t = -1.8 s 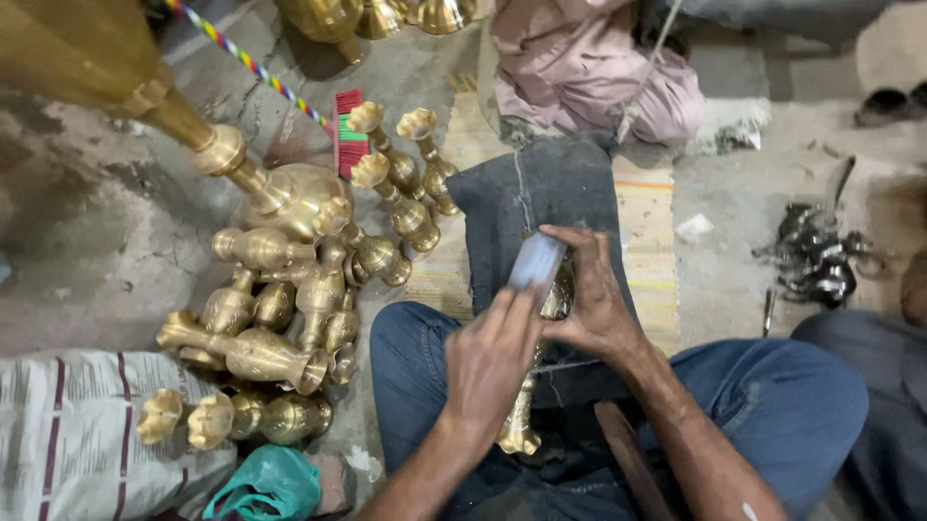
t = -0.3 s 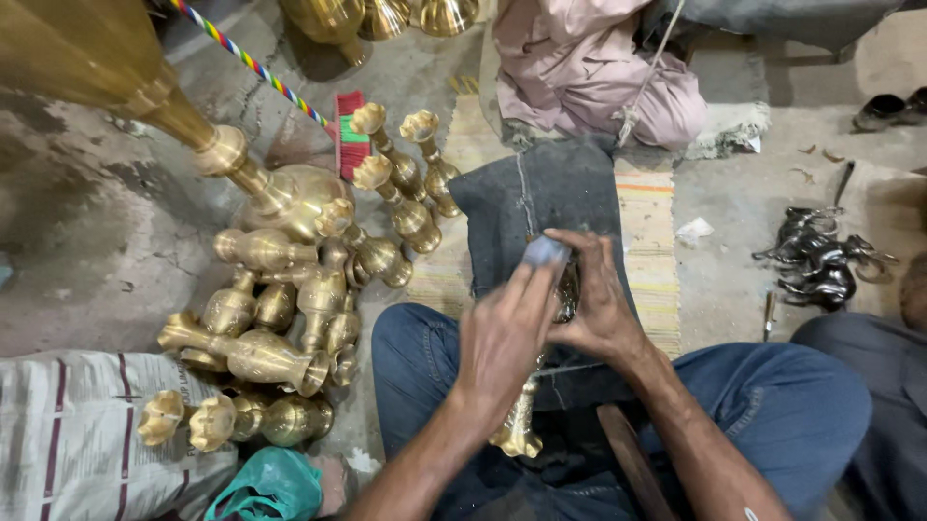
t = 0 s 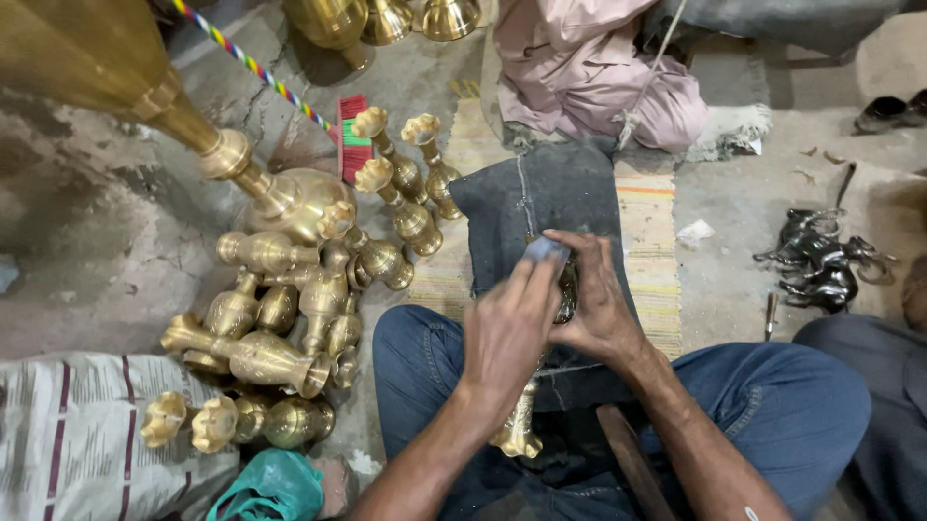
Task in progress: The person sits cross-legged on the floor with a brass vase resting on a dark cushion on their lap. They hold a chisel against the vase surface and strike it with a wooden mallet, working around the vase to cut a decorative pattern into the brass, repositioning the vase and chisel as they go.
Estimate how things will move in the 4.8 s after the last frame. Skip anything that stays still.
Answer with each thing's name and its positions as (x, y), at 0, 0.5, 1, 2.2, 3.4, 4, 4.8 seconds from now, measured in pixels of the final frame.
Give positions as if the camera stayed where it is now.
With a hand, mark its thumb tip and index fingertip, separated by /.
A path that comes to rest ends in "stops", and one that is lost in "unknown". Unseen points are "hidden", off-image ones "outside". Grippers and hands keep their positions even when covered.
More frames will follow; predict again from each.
small blue-grey block: (543, 256) (541, 247) (554, 272) (470, 293) (455, 293) stops
dark metal chisel: hidden hidden hidden hidden (442, 319) (459, 305) (501, 284)
left hand: (552, 289)/(547, 267) (554, 281)/(548, 260) (553, 259)/(554, 236) (471, 255)/(470, 247) (456, 316)/(462, 311) (475, 312)/(464, 285) (515, 295)/(507, 262)
right hand: (530, 329)/(555, 231) (526, 329)/(554, 231) (536, 328)/(571, 221) (571, 258)/(566, 235) (572, 247)/(571, 238) (577, 257)/(581, 243) (579, 245)/(582, 238)

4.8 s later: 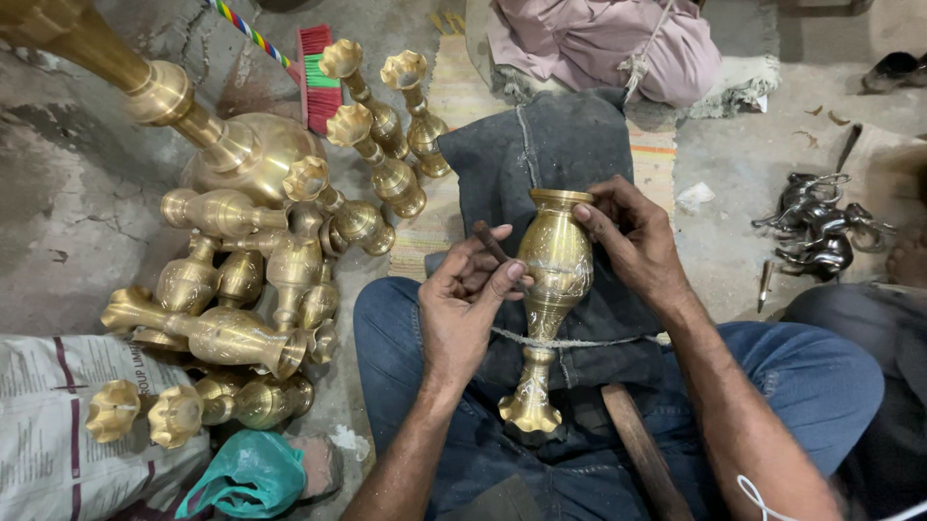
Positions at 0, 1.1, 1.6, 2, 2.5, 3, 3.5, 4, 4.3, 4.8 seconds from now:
engraved brass vase: (549, 298) (568, 305) stops
dark metal chisel: (500, 255) (537, 254) (534, 261) (535, 259) (536, 257) (537, 255) (536, 250) (536, 249) (541, 258) (541, 258)
wooden mallet stick: (643, 452) (719, 302) (646, 190) (663, 203) (666, 203) (669, 194) (665, 180) (677, 164) (669, 199) (673, 202)
left hand: (516, 267)/(506, 230) (557, 265)/(536, 231) (552, 269)/(531, 247) (554, 271)/(535, 254) (553, 269)/(541, 255) (554, 267)/(530, 243) (556, 269)/(537, 238) (556, 270)/(537, 236) (557, 269)/(539, 244) (559, 271)/(541, 244)
right hand: (581, 211)/(583, 203) (689, 332)/(722, 272) (643, 216)/(649, 154) (688, 192)/(666, 140) (719, 197)/(703, 156) (703, 185)/(700, 143) (689, 189)/(704, 149) (701, 183)/(715, 136) (697, 203)/(701, 157) (689, 209)/(702, 165)

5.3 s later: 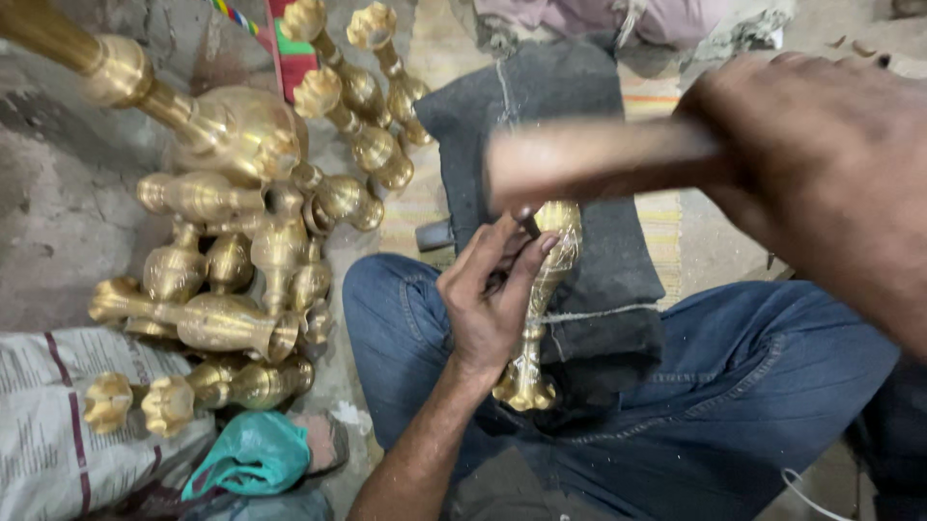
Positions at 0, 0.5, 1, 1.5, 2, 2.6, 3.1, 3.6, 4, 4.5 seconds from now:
dark metal chisel: (529, 224) (532, 224) (538, 231) (540, 228) (547, 225) (549, 233) (571, 219) (575, 229) (564, 234) (576, 225)
wooden mallet stick: (659, 153) (707, 129) (688, 167) (713, 171) (767, 138) (698, 188) (726, 194) (702, 218) (693, 226) (698, 215)
left hand: (548, 243)/(532, 212) (551, 250)/(535, 216) (554, 250)/(540, 214) (553, 253)/(540, 208) (554, 253)/(546, 209) (552, 250)/(549, 204) (557, 241)/(571, 201) (559, 259)/(572, 214) stops
right hand: (696, 171)/(711, 118) (687, 171)/(714, 104) (719, 185)/(718, 126) (722, 201)/(745, 150) (716, 194)/(731, 144) (716, 192)/(736, 143) (684, 209)/(717, 159) (682, 225)/(714, 183) (704, 226)/(727, 210) (702, 234)/(731, 202)

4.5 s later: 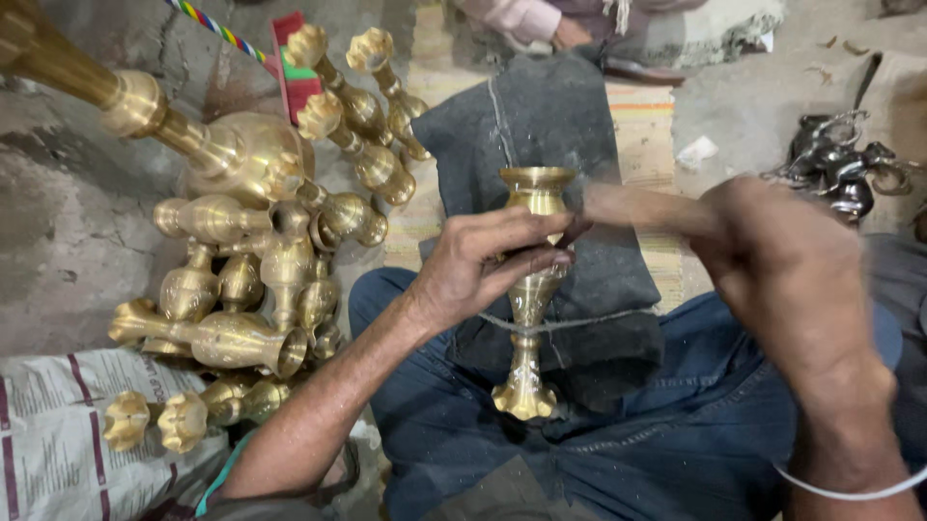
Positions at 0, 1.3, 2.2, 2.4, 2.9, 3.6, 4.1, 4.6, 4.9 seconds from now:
dark metal chisel: (572, 233) (579, 230) (577, 213) stops
wooden mallet stick: (692, 219) (756, 191) (745, 176) (746, 184) (724, 193) (709, 200) (747, 181) (729, 183) (728, 179)
right hand: (697, 237)/(723, 205) (707, 238)/(722, 210) (691, 221)/(712, 185) (698, 215)/(730, 185) (693, 210)/(733, 189) (692, 218)/(726, 194) (695, 203)/(738, 164) (705, 226)/(722, 202) (694, 220)/(721, 192)

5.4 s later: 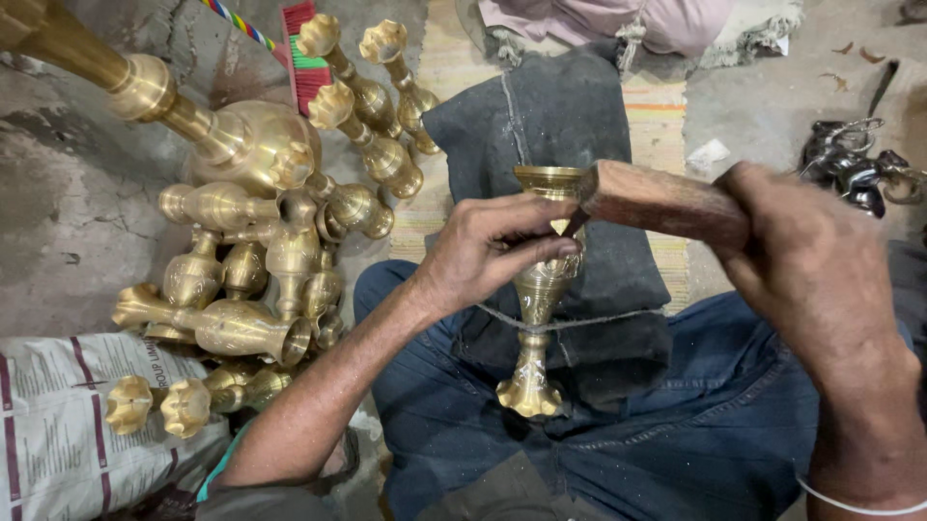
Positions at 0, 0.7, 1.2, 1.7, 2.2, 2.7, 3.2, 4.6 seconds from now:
dark metal chisel: (575, 223) (575, 217) (580, 214) (581, 215) (580, 216) (573, 220) (552, 175) (549, 219)
wooden mallet stick: (702, 213) (703, 204) (763, 190) (743, 179) (708, 203) (689, 208) (634, 133) (664, 160)
left hand: (562, 249)/(574, 206) (564, 247)/(575, 205) (562, 250)/(577, 206) (562, 251)/(578, 206) (559, 249)/(582, 205) (555, 248)/(578, 202) (557, 213)/(538, 172) (561, 230)/(545, 208)
right hand: (717, 217)/(736, 204) (707, 218)/(737, 189) (705, 211)/(731, 195) (702, 227)/(727, 193) (697, 222)/(732, 189) (693, 230)/(729, 201) (609, 173)/(630, 135) (709, 157)/(716, 115)

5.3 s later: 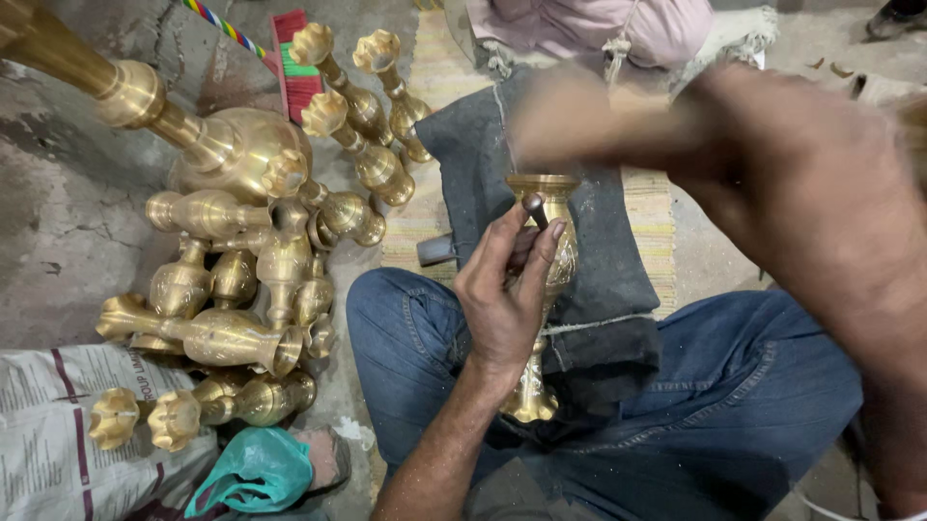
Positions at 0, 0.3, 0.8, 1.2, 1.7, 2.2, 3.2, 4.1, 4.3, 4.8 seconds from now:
wooden mallet stick: (659, 133) (652, 166) (647, 163) (654, 163) (658, 143) (675, 124) (663, 170) (660, 159) (654, 170) (672, 138)
left hand: (552, 234)/(535, 203) (554, 232)/(537, 203) (557, 230)/(536, 196) (562, 229)/(539, 196) (564, 231)/(544, 193) (565, 234)/(545, 187) (567, 236)/(548, 197) (567, 244)/(553, 200) (568, 244)/(553, 197) (566, 250)/(552, 207)
right hand: (681, 160)/(701, 119) (683, 163)/(700, 129) (678, 168)/(688, 121) (685, 163)/(710, 135) (681, 170)/(707, 132) (693, 173)/(718, 150) (685, 178)/(706, 144) (675, 186)/(704, 148) (682, 187)/(708, 151) (674, 189)/(704, 164)

